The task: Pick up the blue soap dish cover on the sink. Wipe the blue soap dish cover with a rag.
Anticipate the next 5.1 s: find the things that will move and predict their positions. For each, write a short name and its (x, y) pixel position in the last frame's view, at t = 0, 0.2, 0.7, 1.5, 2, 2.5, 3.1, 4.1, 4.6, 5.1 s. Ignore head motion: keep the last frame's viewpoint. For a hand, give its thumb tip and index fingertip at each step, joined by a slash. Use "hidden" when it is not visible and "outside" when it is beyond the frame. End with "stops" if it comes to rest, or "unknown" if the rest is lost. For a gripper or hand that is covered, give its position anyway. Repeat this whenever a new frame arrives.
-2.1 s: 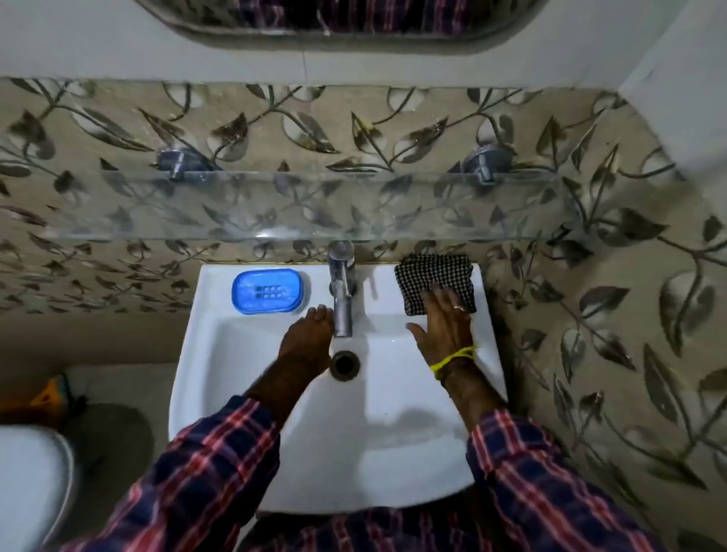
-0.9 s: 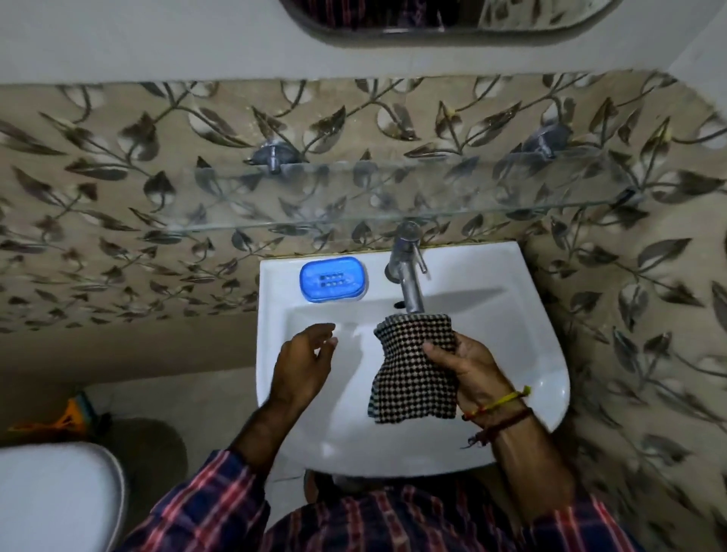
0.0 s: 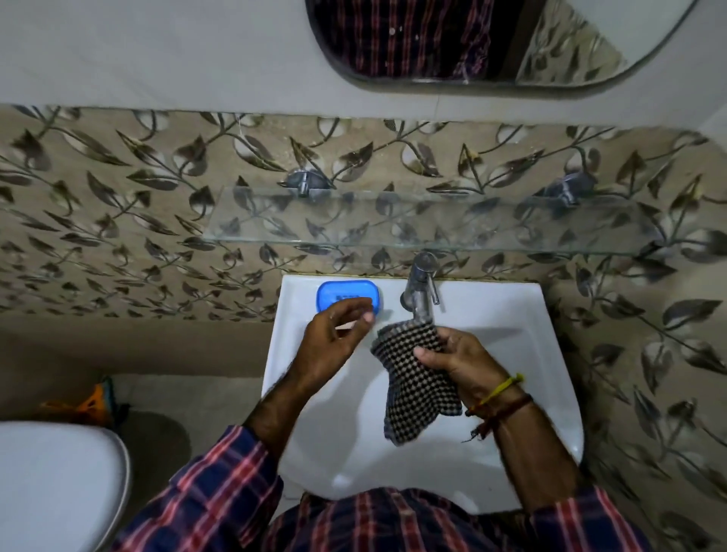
blue slotted soap dish cover: (346, 294) (346, 294) (346, 294) (346, 294) (346, 294) (345, 294) (357, 351) (385, 342) (401, 318) (398, 320)
black and white checkered rag: (415, 379) (410, 377) (399, 371) (415, 341) (425, 341) (425, 343) (457, 355) (506, 371) (443, 336) (427, 341)
left hand: (372, 315)/(371, 302) (396, 329)/(398, 326) (371, 328)/(374, 328) (336, 319)/(329, 330) (330, 305)/(324, 316) (323, 301)/(317, 312) (334, 329)/(335, 327) (360, 301)/(413, 315) (392, 277)/(418, 270) (409, 273)/(424, 270)
right hand: (412, 351)/(406, 340) (399, 345)/(398, 334) (412, 358)/(400, 345) (424, 319)/(410, 311) (431, 317)/(412, 311) (434, 320)/(419, 315) (465, 338)/(452, 325) (489, 327)/(494, 326) (423, 299)/(430, 293) (406, 288)/(408, 285)

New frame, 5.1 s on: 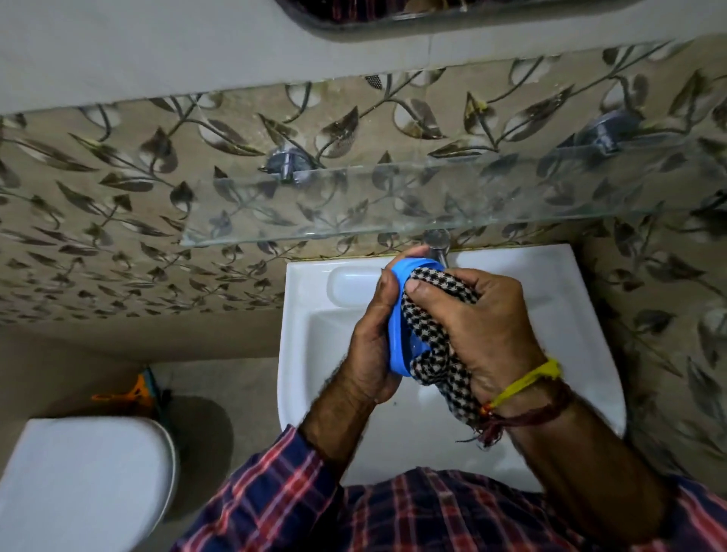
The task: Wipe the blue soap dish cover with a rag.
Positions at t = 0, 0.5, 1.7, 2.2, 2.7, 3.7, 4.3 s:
blue slotted soap dish cover: (404, 316) (405, 313) (404, 298) (412, 307) (395, 304) (391, 301) (388, 304)
black and white checkered rag: (440, 339) (436, 342) (428, 354) (459, 348) (436, 375) (418, 360) (423, 366)
left hand: (411, 266)/(431, 254) (391, 260)/(424, 249) (383, 240)/(434, 263) (412, 290)/(416, 262) (364, 277)/(415, 268) (349, 243)/(422, 274) (347, 239)/(409, 262)
right hand: (409, 282)/(411, 279) (406, 300)/(401, 294) (393, 349)/(395, 339) (420, 302)/(413, 301) (393, 328)/(392, 327) (400, 363)/(384, 351) (438, 363)/(421, 355)

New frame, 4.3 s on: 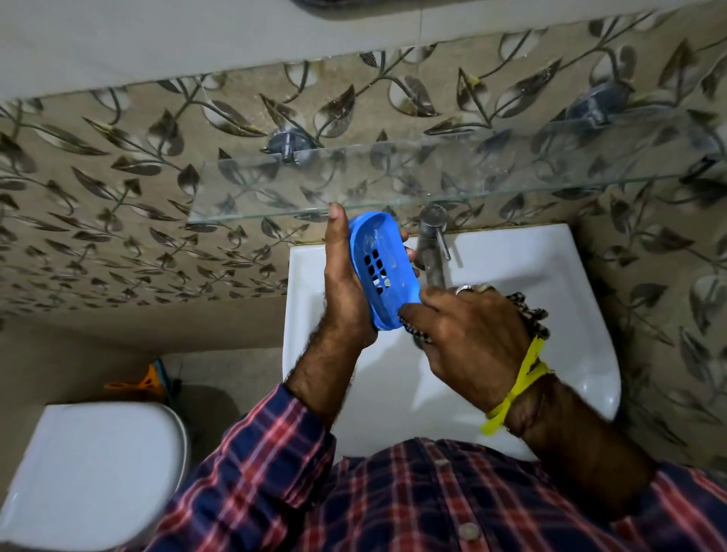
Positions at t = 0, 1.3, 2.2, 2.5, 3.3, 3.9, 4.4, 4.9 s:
blue slotted soap dish cover: (384, 271) (404, 317) (395, 296) (390, 295) (394, 305) (383, 320) (381, 341) (381, 340)
black and white checkered rag: (418, 330) (414, 296) (409, 336) (410, 341) (416, 328) (397, 324) (385, 312) (396, 308)
left hand: (344, 207)/(405, 233) (354, 249)/(446, 270) (339, 241)/(441, 260) (330, 236)/(432, 255) (340, 239)/(427, 269) (351, 257)/(434, 285) (353, 270)/(424, 300) (346, 274)/(415, 313)
right hand: (433, 327)/(417, 320) (408, 290)/(395, 276) (406, 333)/(387, 323) (404, 341)/(386, 332) (420, 333)/(406, 319) (391, 320)/(391, 306) (379, 305)/(385, 297) (400, 308)/(398, 296)

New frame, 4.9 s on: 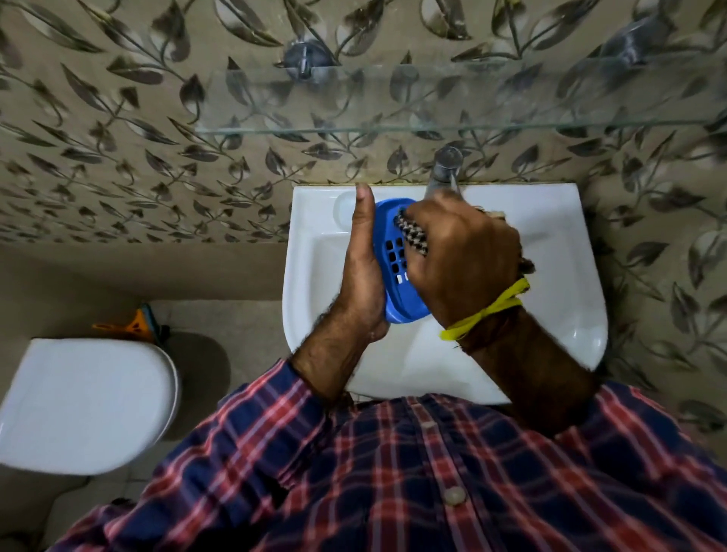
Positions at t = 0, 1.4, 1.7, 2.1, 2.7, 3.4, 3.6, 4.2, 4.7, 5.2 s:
blue slotted soap dish cover: (398, 261) (399, 266) (397, 259) (388, 249) (397, 250) (401, 273) (398, 282) (376, 250) (380, 238) (358, 210)
black and white checkered rag: (413, 233) (418, 258) (423, 261) (417, 282) (417, 309) (458, 263) (444, 230) (405, 254) (417, 239) (412, 241)
left hand: (367, 193)/(435, 233) (371, 198)/(440, 235) (369, 183)/(435, 221) (366, 176)/(429, 216) (382, 182)/(433, 221) (406, 224)/(414, 234) (414, 231)/(415, 241) (371, 198)/(378, 215) (366, 187)/(372, 200) (335, 157)/(339, 178)
right hand: (418, 233)/(416, 221) (419, 264)/(414, 240) (418, 262)/(414, 242) (416, 285)/(413, 271) (408, 312)/(388, 299) (433, 244)/(434, 228) (438, 221)/(421, 198) (418, 244)/(388, 223) (426, 231)/(400, 210) (435, 217)/(403, 208)

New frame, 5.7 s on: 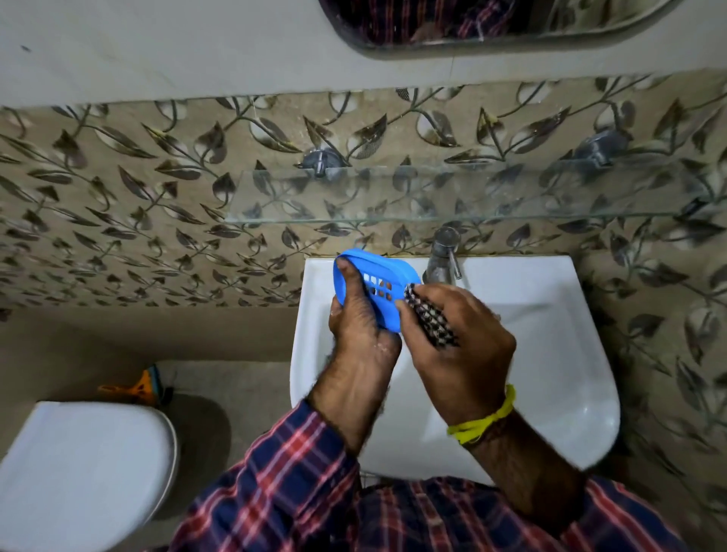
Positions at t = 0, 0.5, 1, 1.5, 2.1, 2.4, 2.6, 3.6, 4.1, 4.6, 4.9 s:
blue slotted soap dish cover: (376, 288) (380, 333) (381, 332) (384, 309) (375, 291) (373, 291) (362, 278) (383, 278) (395, 295) (401, 318) (400, 313)
black and white checkered rag: (432, 320) (426, 322) (426, 311) (436, 301) (421, 305) (423, 312) (428, 330) (450, 338) (446, 335) (410, 296) (407, 305)
left hand: (348, 249)/(370, 265) (412, 327)/(390, 318) (399, 314)/(389, 306) (392, 280)/(387, 274) (366, 256)/(370, 255) (358, 254)/(371, 256) (340, 243)/(350, 244) (358, 246)/(384, 248) (355, 261)/(416, 274) (376, 283)/(411, 274) (372, 280)/(422, 282)
right hand: (409, 298)/(422, 288) (406, 315)/(409, 303) (425, 294)/(401, 291) (440, 282)/(415, 268) (427, 289)/(404, 274) (432, 296)/(406, 280) (442, 309)/(414, 293) (444, 282)/(445, 277) (419, 320)/(410, 305) (413, 293)/(396, 271) (410, 304)/(390, 282)

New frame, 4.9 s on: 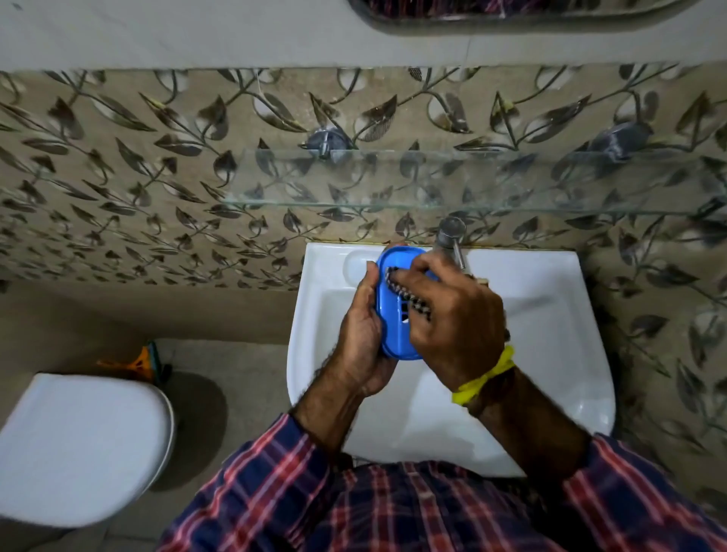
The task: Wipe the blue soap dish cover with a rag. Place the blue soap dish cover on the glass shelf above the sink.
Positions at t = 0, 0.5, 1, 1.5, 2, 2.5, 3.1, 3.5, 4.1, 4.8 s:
blue slotted soap dish cover: (401, 304) (383, 277) (399, 296) (381, 300) (380, 297) (394, 281) (487, 163) (455, 170) (433, 173) (433, 173)
black and white checkered rag: (409, 296) (411, 322) (417, 296) (413, 303) (413, 348) (461, 342) (510, 318) (494, 315) (470, 327) (478, 365)
left hand: (374, 269)/(425, 274) (349, 246)/(407, 255) (367, 258)/(420, 265) (347, 262)/(403, 270) (349, 254)/(387, 267) (400, 254)/(386, 231) (502, 206)/(480, 122) (467, 203)/(463, 114) (419, 195)/(392, 148) (361, 277)/(354, 286)
right hand: (412, 295)/(393, 272) (423, 324)/(401, 308) (419, 293)/(404, 267) (411, 305)/(400, 288) (412, 353)/(395, 339) (437, 301)/(441, 292) (492, 266)/(504, 258) (472, 267)/(481, 259) (450, 280)/(457, 274) (463, 317)/(467, 312)

